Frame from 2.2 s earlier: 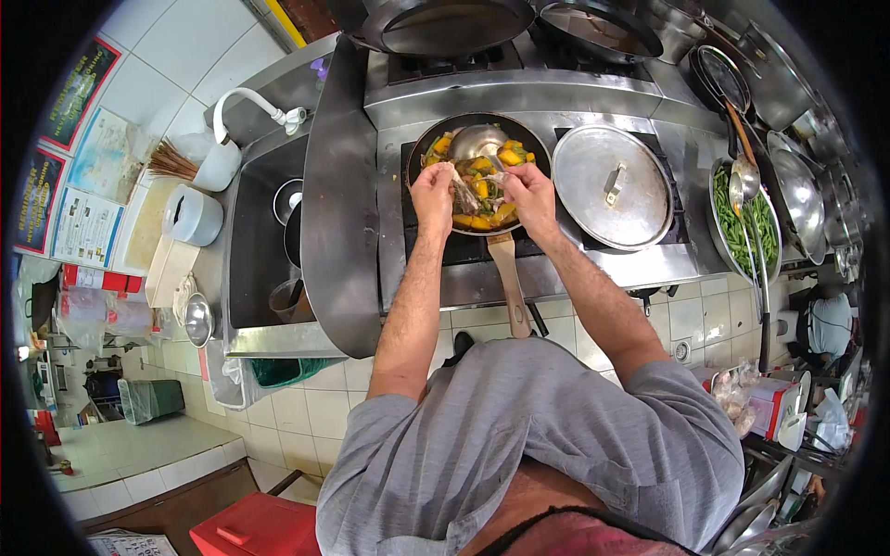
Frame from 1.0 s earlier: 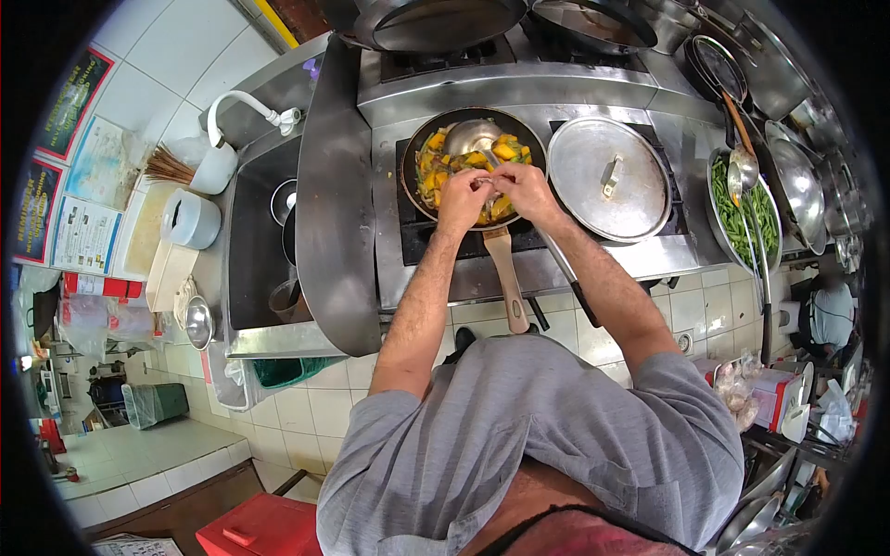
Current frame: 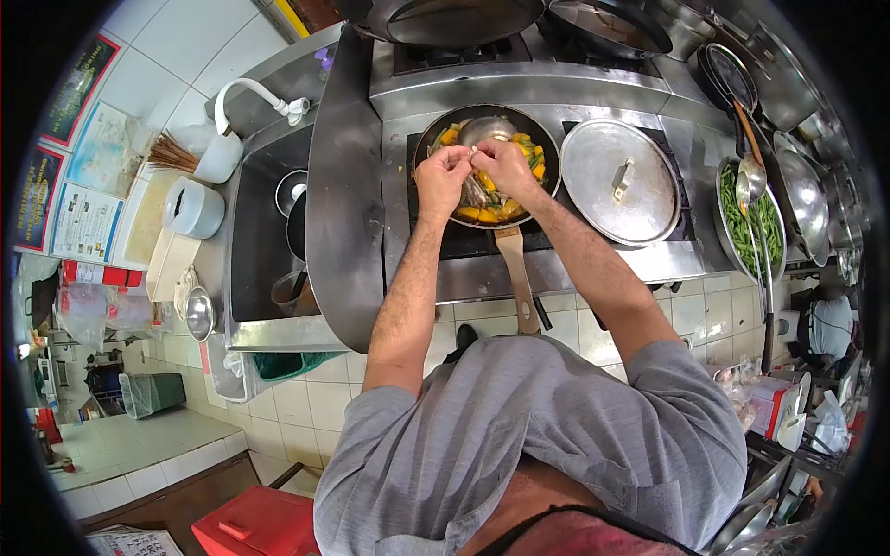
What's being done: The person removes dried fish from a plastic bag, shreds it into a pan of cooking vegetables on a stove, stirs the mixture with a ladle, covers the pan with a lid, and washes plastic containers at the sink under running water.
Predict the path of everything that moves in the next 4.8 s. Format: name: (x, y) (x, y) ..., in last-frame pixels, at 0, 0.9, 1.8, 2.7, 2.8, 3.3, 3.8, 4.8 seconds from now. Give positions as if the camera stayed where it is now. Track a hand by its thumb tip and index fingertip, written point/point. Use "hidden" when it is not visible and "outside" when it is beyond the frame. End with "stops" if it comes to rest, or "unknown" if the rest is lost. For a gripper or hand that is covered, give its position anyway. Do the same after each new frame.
dried fish: (473, 183) (468, 184) (493, 181) (495, 192) stops
left hand: (470, 157)/(468, 152) (449, 164)/(442, 154) (487, 192)/(479, 191) (486, 198)/(479, 192) (487, 199)/(482, 194) (472, 192)/(477, 196) (491, 195)/(488, 186) (486, 195)/(486, 187)
right hand: (471, 159)/(476, 155) (499, 164)/(504, 156) (493, 187)/(488, 189) (497, 196)/(495, 193) (499, 196)/(498, 194) (507, 192)/(500, 185) (502, 190)/(502, 186) (511, 185)/(507, 188)

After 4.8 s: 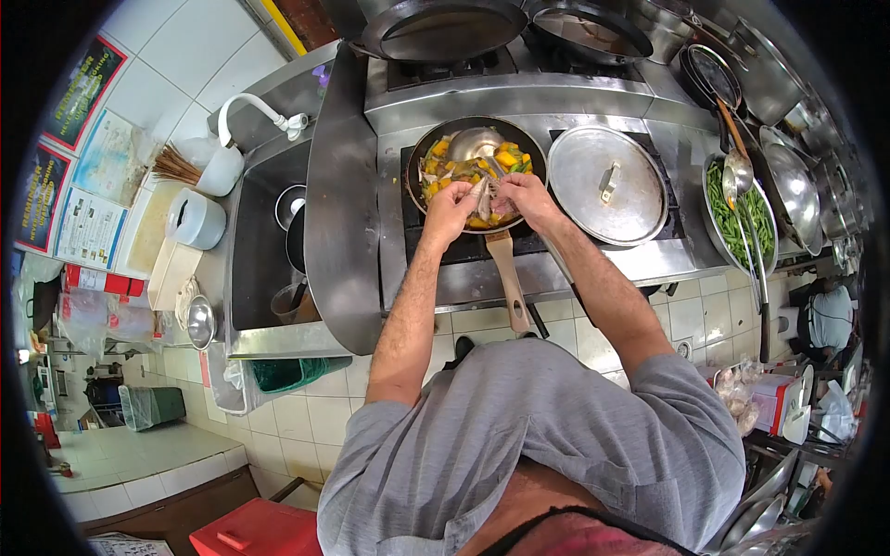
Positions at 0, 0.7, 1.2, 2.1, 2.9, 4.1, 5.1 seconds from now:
dried fish: (483, 197) (471, 186) (487, 220) (291, 468) (245, 436) (204, 411) (358, 224)
left hand: (475, 199)/(475, 192) (483, 195)/(471, 193) (486, 238)/(477, 237) (290, 470)/(298, 469) (242, 436)/(251, 438) (203, 411)/(209, 410) (365, 239)/(364, 232)
right hand: (498, 190)/(495, 192) (493, 174)/(497, 170) (510, 186)/(507, 182) (338, 424)/(339, 423) (236, 426)/(237, 422) (197, 389)/(201, 384) (378, 244)/(382, 233)

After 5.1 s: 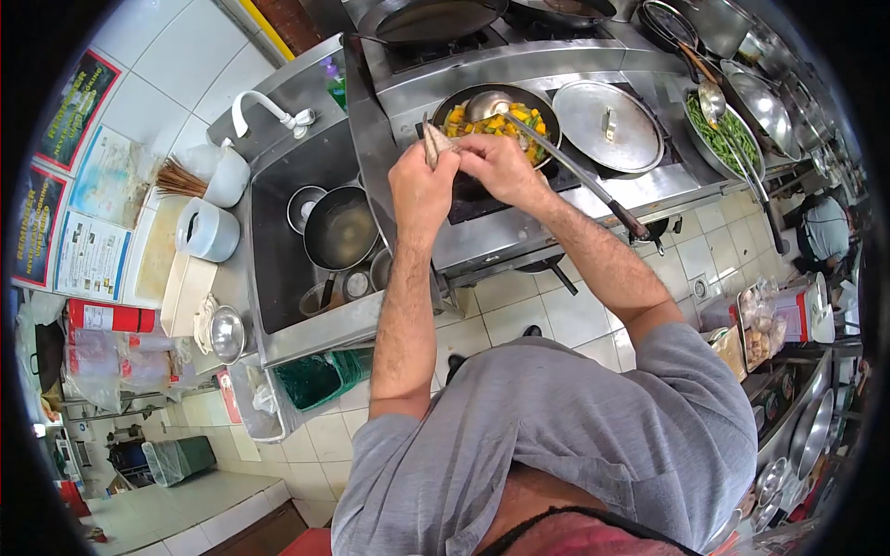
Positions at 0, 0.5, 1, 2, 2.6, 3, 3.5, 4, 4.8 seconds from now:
dried fish: (435, 143) (484, 130) (471, 125) (485, 130) (495, 125) (493, 125) (490, 118) (499, 110) (498, 119)
left hand: (447, 152)/(439, 152) (496, 139)/(495, 140) (481, 128)/(479, 126) (492, 137)/(485, 131) (499, 127)/(492, 121) (489, 125)/(482, 122) (480, 122)/(476, 124) (493, 118)/(489, 117) (497, 124)/(499, 127)
right hand: (459, 157)/(457, 152) (505, 117)/(502, 118) (492, 120)/(490, 119) (518, 124)/(515, 110) (506, 120)/(508, 122) (500, 125)/(504, 125) (503, 121)/(508, 120) (497, 122)/(495, 127) (500, 124)/(502, 130)

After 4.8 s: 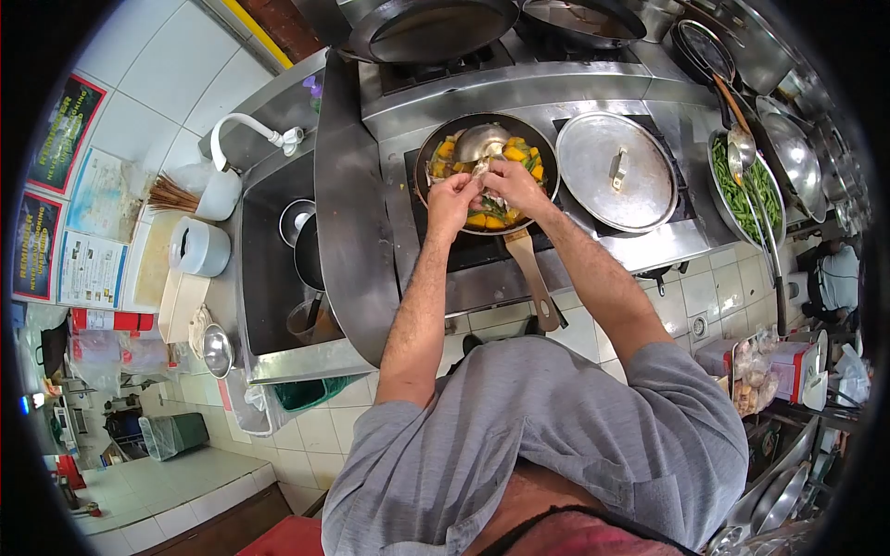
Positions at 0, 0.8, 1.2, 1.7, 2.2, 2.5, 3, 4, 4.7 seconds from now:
dried fish: (481, 172) (495, 174) (474, 167) (469, 193) (471, 203) (479, 185) hidden hidden hidden
frying pan with wooden handle: (487, 174) (487, 174) (487, 174) (487, 174) (487, 174) (487, 174) (487, 174) (504, 211) (512, 202)
long steel ladle with dark grip: (483, 143) (483, 143) (483, 143) (483, 143) (483, 143) (483, 143) (483, 143) (522, 153) (531, 193)
left hand: (479, 181)/(481, 182) (491, 179)/(487, 172) (462, 171)/(457, 166) (462, 216)/(469, 211) (471, 220)/(471, 209) (480, 189)/(477, 183) (451, 166)/(440, 151) (574, 315)/(566, 313) (568, 303)/(564, 310)
right hand: (483, 179)/(486, 184) (496, 174)/(497, 177) (504, 166)/(507, 167) (492, 212)/(493, 206) (482, 212)/(482, 205) (482, 190)/(486, 183) (486, 183)/(486, 174) (630, 292)/(626, 257) (632, 329)/(627, 294)

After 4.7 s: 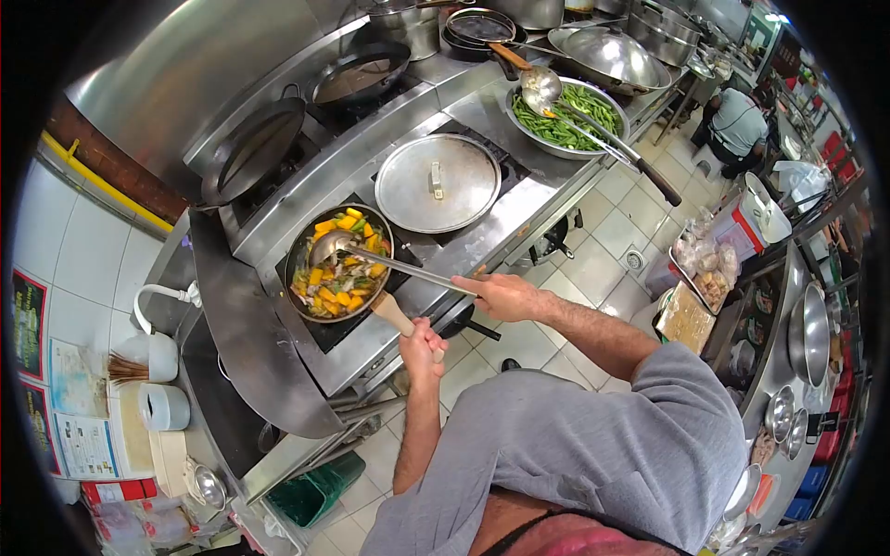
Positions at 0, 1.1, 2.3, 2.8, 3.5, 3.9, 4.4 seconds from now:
long steel ladle with dark grip: (334, 249) (324, 226) (306, 244) (319, 232) hidden hidden (324, 231)
left hand: (420, 314)/(420, 321) (399, 310)/(394, 313) (407, 321)/(400, 322) (375, 341)/(353, 344) (257, 519)/(256, 513) (220, 514)/(231, 518) (189, 458)/(184, 470)
right hand: (483, 301)/(458, 276) (440, 324)/(433, 294) (441, 314)/(424, 286) (440, 308)/(419, 281) (208, 420)/(186, 409) (191, 349)/(187, 335) (191, 287)/(202, 287)

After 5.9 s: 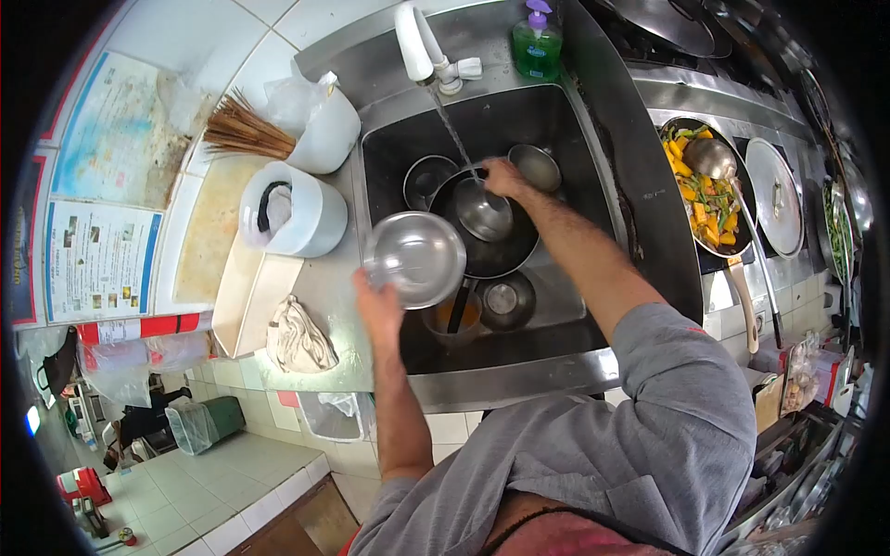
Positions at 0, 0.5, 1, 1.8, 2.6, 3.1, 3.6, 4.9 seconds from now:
small steel bowl: (483, 211) (522, 261) (576, 337) hidden hidden hidden hidden hidden
white faucet knob: (466, 68) (466, 68) (468, 94) hidden hidden hidden hidden hidden
left hand: (387, 284)/(365, 270) (461, 144)/(467, 140) (483, 123)/(476, 141) (790, 403)/(802, 366) (811, 451)/(806, 453) (794, 456)/(785, 461) (741, 469)/(738, 469) (757, 390)/(753, 389)
right hand: (488, 180)/(485, 171) (447, 135)/(450, 133) (557, 301)/(556, 296) (625, 496)/(628, 503) (619, 506)/(619, 508) (606, 534)/(591, 541) outside (732, 504)/(732, 505)

